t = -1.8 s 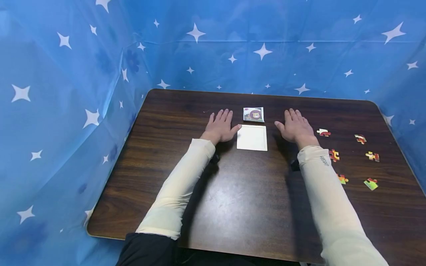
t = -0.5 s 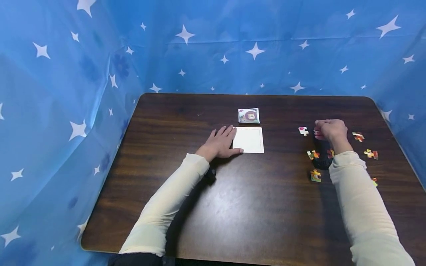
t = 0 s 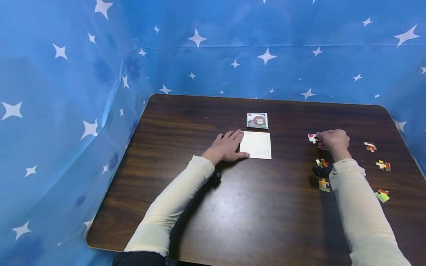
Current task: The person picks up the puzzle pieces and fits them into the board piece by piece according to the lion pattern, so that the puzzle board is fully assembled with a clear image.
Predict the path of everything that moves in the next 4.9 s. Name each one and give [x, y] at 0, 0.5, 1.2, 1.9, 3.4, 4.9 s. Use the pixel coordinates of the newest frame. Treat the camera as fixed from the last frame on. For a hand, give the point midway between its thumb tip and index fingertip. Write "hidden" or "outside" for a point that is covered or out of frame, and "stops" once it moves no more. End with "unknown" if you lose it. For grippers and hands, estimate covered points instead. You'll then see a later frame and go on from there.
white puzzle piece with pink mark: [312, 138] [311, 137] [310, 136] [311, 135] [247, 137] [247, 136]
right hand: [305, 135] [302, 135] [302, 138] [300, 133] [243, 135] [243, 133]

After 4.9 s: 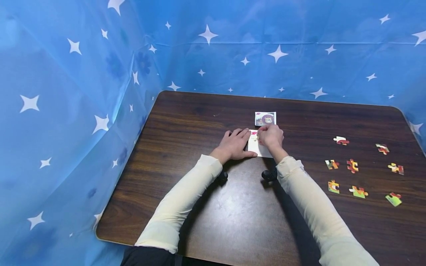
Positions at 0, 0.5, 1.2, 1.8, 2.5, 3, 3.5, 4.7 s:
right hand: [251, 132] [253, 133] [255, 133] [255, 131] [292, 116] [326, 121] [342, 125] unknown

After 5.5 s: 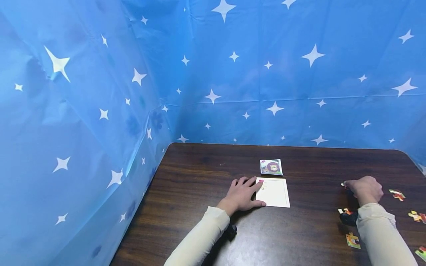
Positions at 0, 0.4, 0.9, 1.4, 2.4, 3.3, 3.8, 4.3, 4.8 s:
white and red puzzle piece: [345, 185] [345, 184] [347, 183] [331, 179] [301, 170] [273, 182] stops

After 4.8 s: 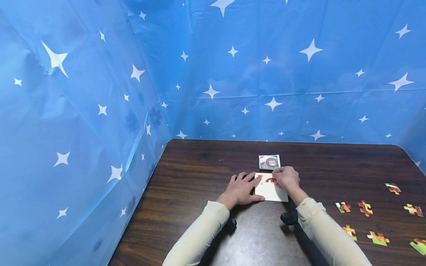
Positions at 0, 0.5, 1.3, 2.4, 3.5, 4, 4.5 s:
right hand: [264, 171] [263, 170] [258, 174] [261, 174] [262, 174] [269, 166] [298, 154]

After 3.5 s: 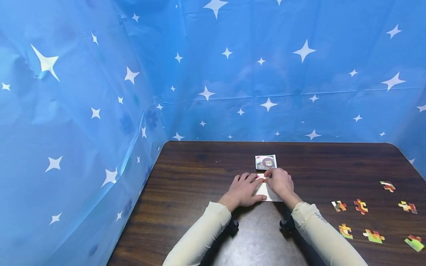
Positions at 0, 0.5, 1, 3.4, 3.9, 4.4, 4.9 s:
dark green, white and red puzzle piece: [387, 186] [387, 186] [387, 186] hidden hidden [380, 176] [338, 164]
right hand: [258, 174] [265, 166] [294, 154] unknown

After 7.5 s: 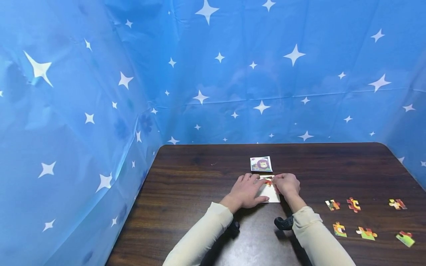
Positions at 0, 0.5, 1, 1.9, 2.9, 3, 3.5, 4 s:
left hand: [259, 185] [261, 186] [262, 186] [261, 186] [248, 183] stops
right hand: [265, 177] [266, 176] [278, 171] [313, 169] [323, 195] [322, 195] [318, 197] [316, 194]

